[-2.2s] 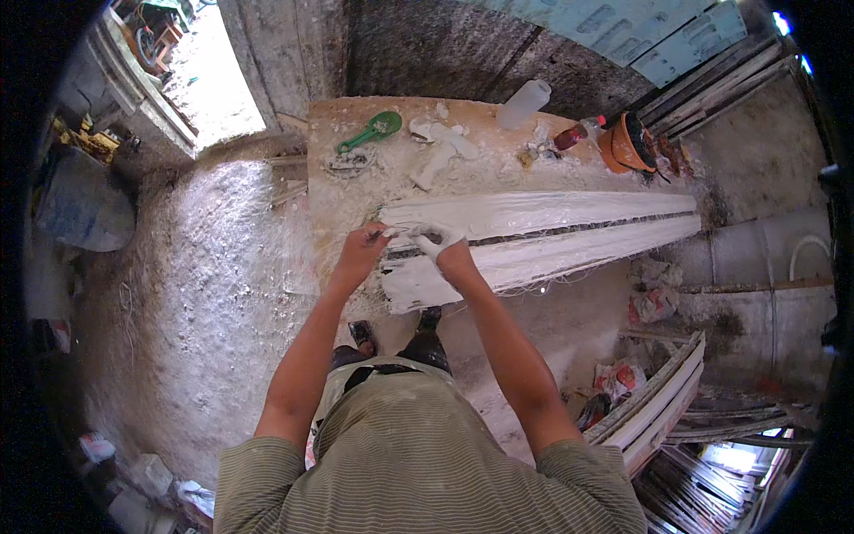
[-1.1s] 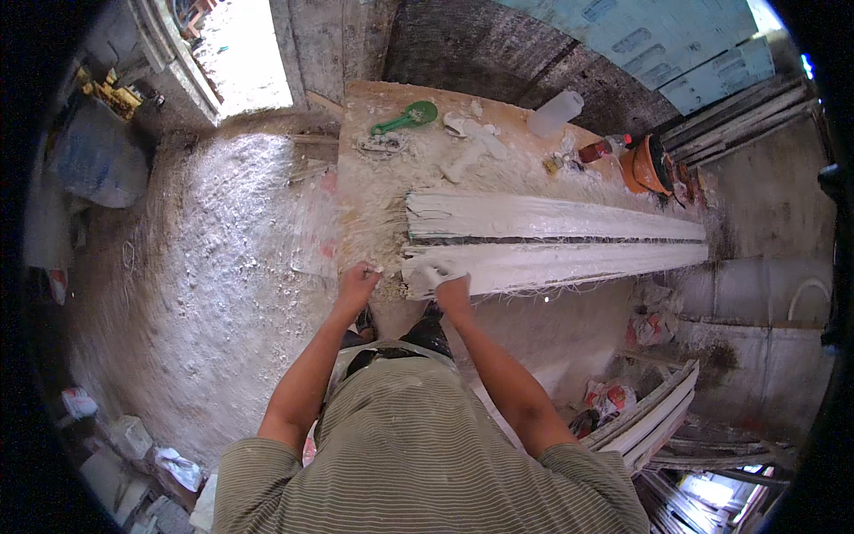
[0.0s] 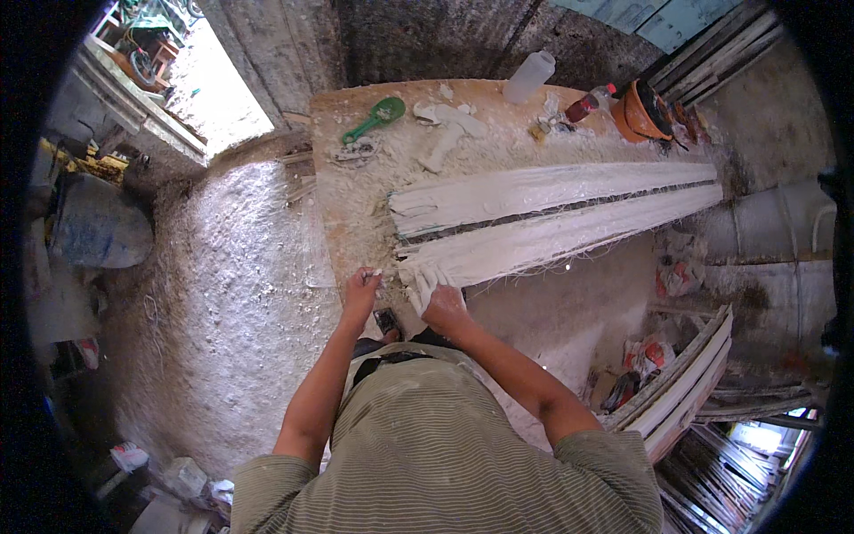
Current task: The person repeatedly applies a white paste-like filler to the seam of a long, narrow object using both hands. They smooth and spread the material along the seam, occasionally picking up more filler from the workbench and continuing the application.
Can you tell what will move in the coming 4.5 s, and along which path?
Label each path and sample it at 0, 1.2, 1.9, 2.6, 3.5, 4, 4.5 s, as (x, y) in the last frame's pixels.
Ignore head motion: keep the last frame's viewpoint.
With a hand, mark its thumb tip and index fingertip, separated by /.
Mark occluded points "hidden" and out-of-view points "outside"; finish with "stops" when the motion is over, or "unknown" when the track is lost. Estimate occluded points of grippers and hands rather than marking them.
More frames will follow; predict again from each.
left hand: (379, 276)/(379, 278) (383, 285)/(381, 279) (382, 284)/(375, 266) (466, 280)/(476, 249) (534, 274)/(545, 256) (412, 311)/(429, 286) (387, 297)/(399, 274)
right hand: (416, 294)/(420, 277) (411, 294)/(414, 271) (511, 247)/(512, 236) (577, 233)/(577, 215) (606, 214)/(604, 220) (481, 269)/(484, 269) (402, 298)/(415, 273)

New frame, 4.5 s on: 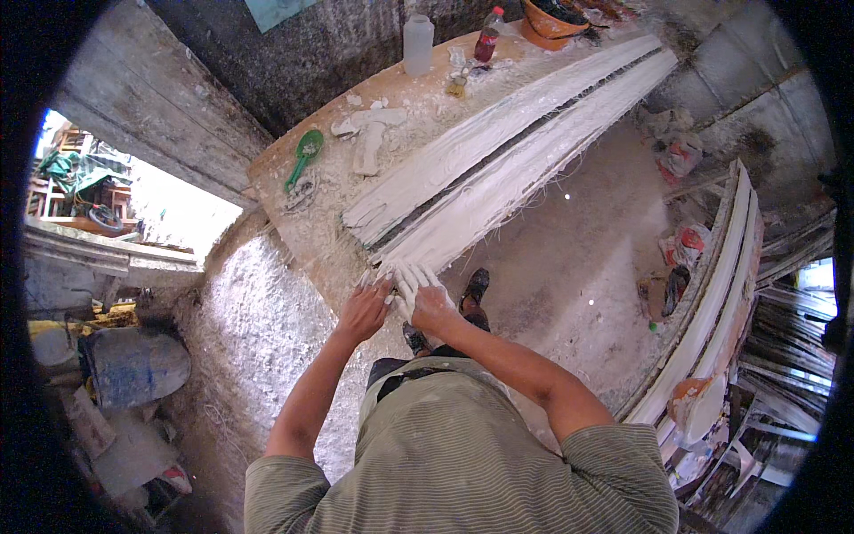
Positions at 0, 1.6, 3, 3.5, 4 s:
left hand: (386, 305)/(387, 280) (405, 302)/(412, 287) (460, 261)/(463, 238) (536, 188)/(539, 171) (526, 208)/(523, 192)
right hand: (398, 300)/(399, 272) (431, 269)/(445, 253) (480, 230)/(487, 218) (557, 165)/(559, 160) (553, 164)/(562, 155)

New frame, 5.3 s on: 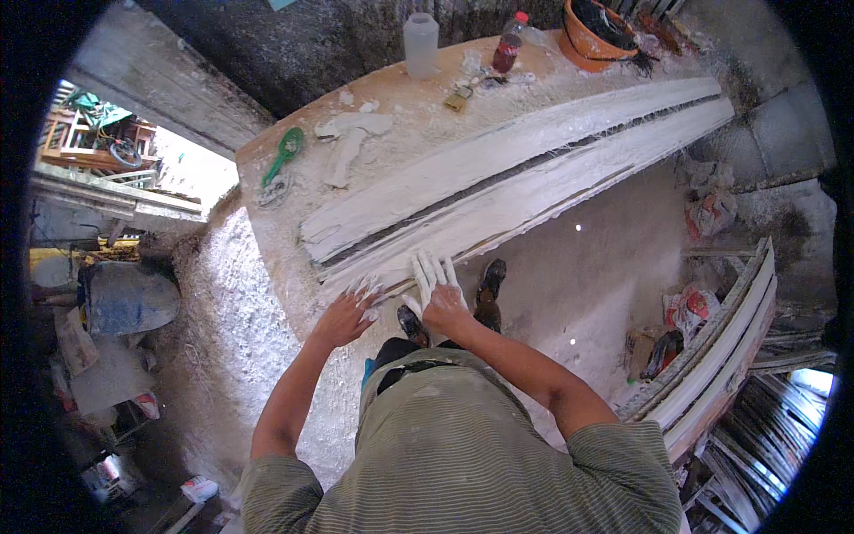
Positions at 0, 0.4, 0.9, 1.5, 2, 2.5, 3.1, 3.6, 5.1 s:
left hand: (372, 321)/(375, 291) (353, 307)/(357, 279) (381, 289)/(389, 261) (382, 308)/(389, 289) (414, 288)/(424, 266) (523, 216)/(531, 199) (558, 211)/(562, 195) (632, 175)/(631, 161) (682, 150)/(680, 138)
right hand: (407, 300)/(419, 260) (384, 289)/(393, 261) (530, 189)/(530, 173) (545, 224)/(552, 214) (456, 265)/(468, 259) (586, 184)/(587, 182) (606, 182)/(609, 182) (668, 148)/(666, 145) (698, 132)/(695, 137)

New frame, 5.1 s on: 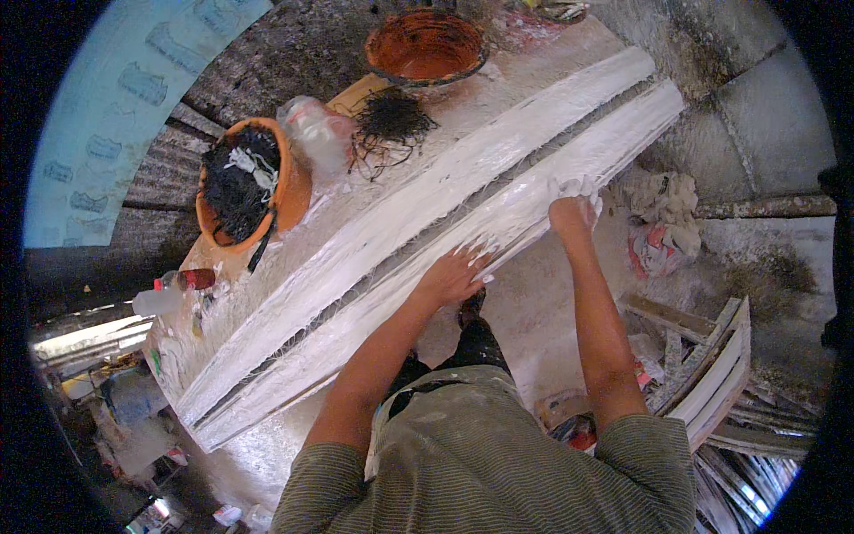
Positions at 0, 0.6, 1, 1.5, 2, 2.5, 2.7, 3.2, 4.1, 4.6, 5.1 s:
left hand: (486, 280)/(493, 250) (321, 399)/(319, 375) (283, 422)/(273, 403) (265, 417)/(256, 396) unknown
right hand: (555, 210)/(558, 214) (344, 358)/(357, 324) (278, 424)/(273, 401) (296, 397)/(300, 393) (345, 345)/(349, 330) (382, 315)/(386, 287) (450, 276)/(454, 247) (351, 362)/(359, 357) (306, 371)/(305, 354) (439, 253)/(450, 238) (415, 289)/(421, 284)

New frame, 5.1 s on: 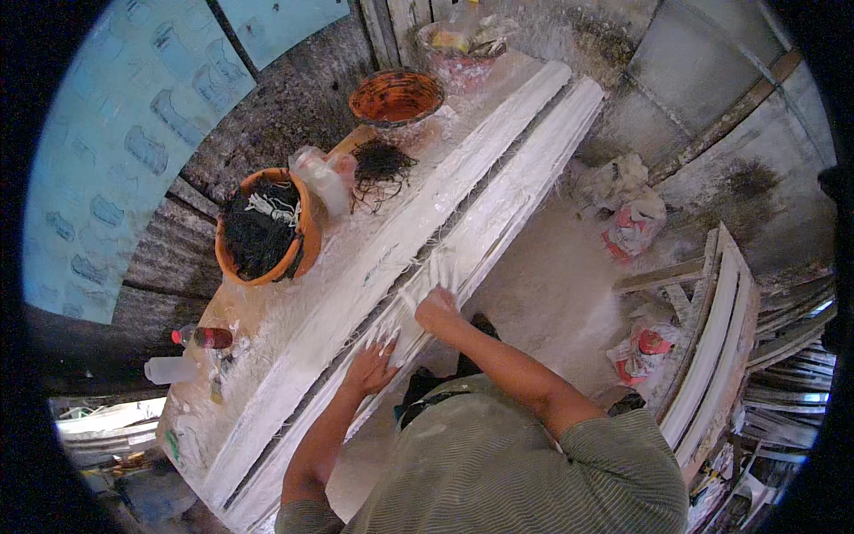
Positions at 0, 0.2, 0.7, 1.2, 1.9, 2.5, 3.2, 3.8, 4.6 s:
left hand: (397, 368)/(392, 337) (413, 348)/(411, 315) (471, 278)/(466, 252) (494, 272)/(491, 249) (394, 394)/(394, 369) (392, 381)/(387, 351) (481, 299)/(476, 272) (343, 452)/(341, 428) (351, 437)/(346, 410)
right hand: (430, 306)/(434, 302) (456, 250)/(465, 239) (537, 169)/(538, 165) (557, 150)/(558, 149) (412, 351)/(413, 315) (448, 286)/(452, 284) (540, 189)/(538, 173) (495, 276)/(499, 259) (368, 383)/(375, 353)

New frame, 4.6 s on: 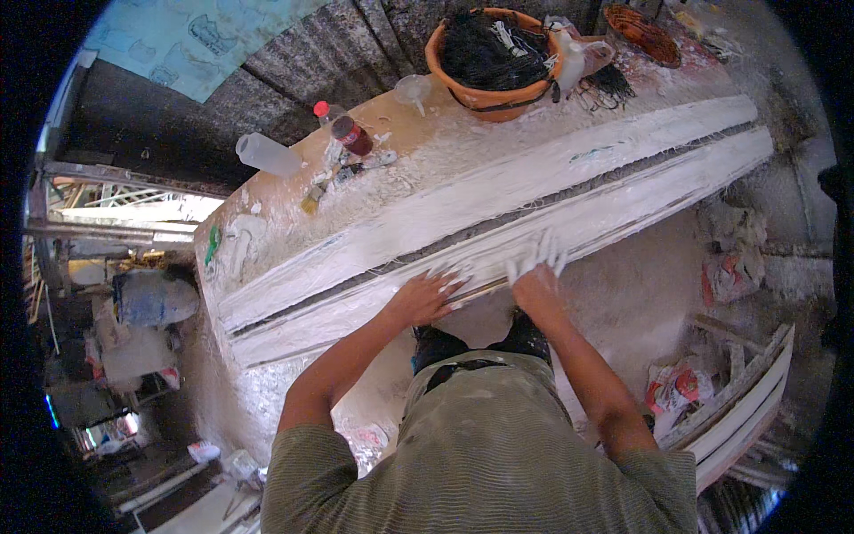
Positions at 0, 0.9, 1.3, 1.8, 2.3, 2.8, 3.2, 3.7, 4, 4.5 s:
left hand: (453, 308)/(465, 278) (346, 350)/(356, 325) (412, 328)/(427, 301) (395, 335)/(409, 312) (275, 368)/(282, 353) (331, 351)/(342, 335) (418, 314)/(434, 296) (542, 261)/(557, 242) (595, 235)/(608, 219) (624, 230)/(630, 212)
right hand: (514, 259)/(539, 232) (366, 322)/(384, 304) (461, 319)/(465, 296) (453, 302)/(459, 285) (292, 351)/(307, 328) (431, 278)/(436, 271) (581, 303)/(591, 292) (618, 389)/(631, 380) (638, 358)/(651, 351) (651, 238)/(659, 231)

